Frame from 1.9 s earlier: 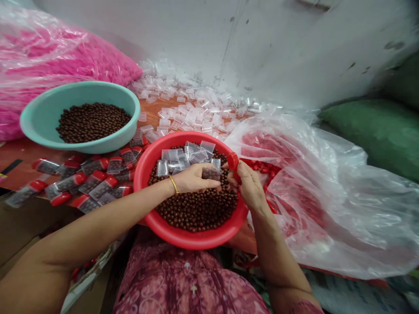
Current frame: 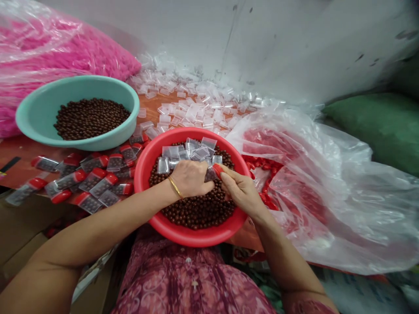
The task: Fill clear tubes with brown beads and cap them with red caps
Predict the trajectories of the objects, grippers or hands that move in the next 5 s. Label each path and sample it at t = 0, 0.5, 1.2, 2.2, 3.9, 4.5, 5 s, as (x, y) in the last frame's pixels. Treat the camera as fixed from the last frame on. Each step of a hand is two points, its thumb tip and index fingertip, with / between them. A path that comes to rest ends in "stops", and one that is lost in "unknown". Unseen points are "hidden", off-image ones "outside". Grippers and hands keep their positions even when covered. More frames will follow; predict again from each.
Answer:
clear plastic tube: (211, 174) (211, 174) (213, 181) hidden (94, 164) stops
red cap: (218, 170) (216, 167) (220, 178) hidden (108, 159) stops
clear plastic tube: hidden hidden hidden (186, 170) (191, 179) (211, 185) (207, 176)
left hand: (209, 179)/(202, 172) (214, 182)/(206, 185) (213, 189)/(209, 191) unknown
right hand: (220, 174)/(209, 163) (217, 175)/(207, 162) (256, 147)/(215, 144) (257, 172)/(250, 168) (242, 179)/(239, 177) (242, 181)/(241, 179) (237, 178)/(237, 175)

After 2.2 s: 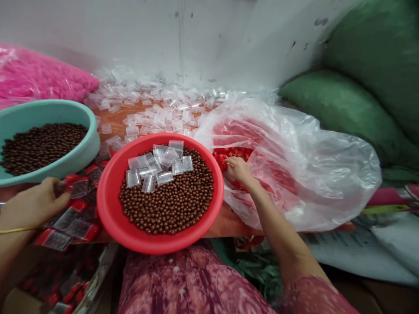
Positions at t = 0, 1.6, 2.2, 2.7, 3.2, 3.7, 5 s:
clear plastic tube: (164, 178) (172, 186) (193, 185) (182, 178) (183, 180) (182, 178) (179, 189)
red cap: hidden (215, 169) (217, 170) (212, 169) (195, 165) (187, 167) (182, 188)
right hand: (230, 163)/(224, 161) (208, 174)/(206, 173) (208, 176)/(207, 175) (202, 175)/(203, 172) (195, 173)/(193, 174) (197, 175)/(184, 161) (187, 200)/(171, 182)

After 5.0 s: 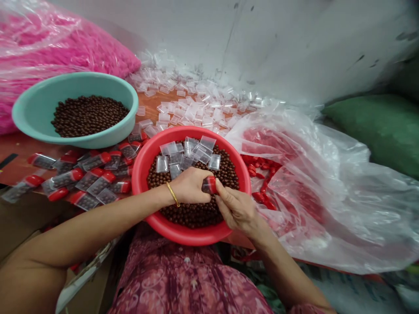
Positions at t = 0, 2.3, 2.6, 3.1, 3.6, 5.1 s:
clear plastic tube: (206, 185) (109, 158) (86, 182) stops
red cap: (212, 185) (116, 153) (98, 174) stops
clear plastic tube: (188, 193) (188, 193) (190, 192) (193, 193) (204, 178) (211, 175)
red cap: hidden hidden (254, 175) hidden hidden (219, 168)
left hand: (206, 195)/(205, 193) (140, 167)/(144, 160) (190, 189)/(179, 188) (189, 192)/(190, 192) (204, 183)/(198, 184) (218, 186)/(218, 176)
right hand: (219, 199)/(214, 178) (246, 171)/(246, 169) (252, 178)/(255, 181) (256, 184)/(244, 179) (259, 183)/(251, 180) (224, 175)/(215, 161)

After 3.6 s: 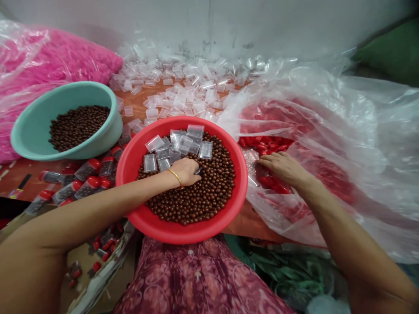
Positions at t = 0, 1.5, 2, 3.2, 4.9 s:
clear plastic tube: (197, 171) (194, 169) (191, 171) (201, 183) hidden
red cap: hidden (201, 160) (195, 164) (207, 181) hidden
left hand: (198, 176)/(192, 177) (202, 179)/(204, 169) (193, 181)/(192, 177) (200, 192)/(200, 187) unknown
right hand: (265, 165)/(256, 163) (206, 167)/(195, 153) (202, 174)/(191, 155) (211, 144)/(190, 148) (248, 170)/(249, 170)

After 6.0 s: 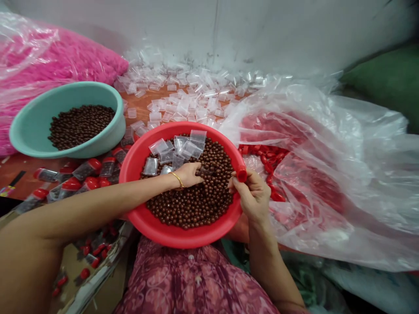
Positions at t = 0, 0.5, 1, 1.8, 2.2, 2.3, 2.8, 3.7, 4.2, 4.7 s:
clear plastic tube: (204, 172) (196, 177) (198, 184) (199, 182) (199, 175) (199, 175) (197, 177) (210, 192) (201, 191) hidden
red cap: (242, 174) (234, 170) (205, 168) (213, 176) (214, 162) (212, 164) (204, 173) (217, 191) (205, 193) hidden
left hand: (203, 179)/(204, 176) (206, 190)/(202, 181) (204, 199)/(204, 185) (207, 199)/(199, 195) (206, 190)/(204, 185) (208, 189)/(205, 184) (204, 188)/(201, 184) (211, 205)/(208, 201) (203, 196)/(202, 194) unknown
right hand: (233, 177)/(232, 177) (236, 171)/(227, 167) (200, 178)/(202, 171) (201, 186)/(206, 179) (210, 171)/(210, 165) (212, 170)/(206, 162) (212, 183)/(200, 164) (227, 159)/(207, 164) (203, 162)/(184, 150) (265, 163)/(266, 165)

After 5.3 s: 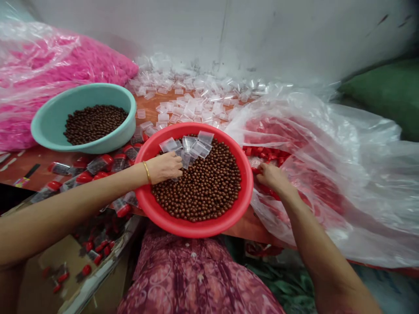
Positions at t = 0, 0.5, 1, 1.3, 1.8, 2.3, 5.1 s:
clear plastic tube: (175, 177) (201, 176) (209, 163) (212, 170) (207, 169) (209, 179) hidden
red cap: hidden (260, 168) (273, 163) (235, 158) (214, 165) (215, 177) hidden
left hand: (176, 174)/(178, 178) (200, 180)/(198, 181) (214, 172)/(214, 164) (221, 181)/(219, 170) (215, 179)/(212, 174) (210, 189)/(208, 185) (135, 221)/(135, 224)
right hand: (260, 173)/(258, 171) (257, 172)/(260, 170) (283, 163)/(285, 167) (243, 162)/(242, 157) (223, 176)/(212, 159) (219, 150)/(201, 148) (233, 172)/(215, 184)

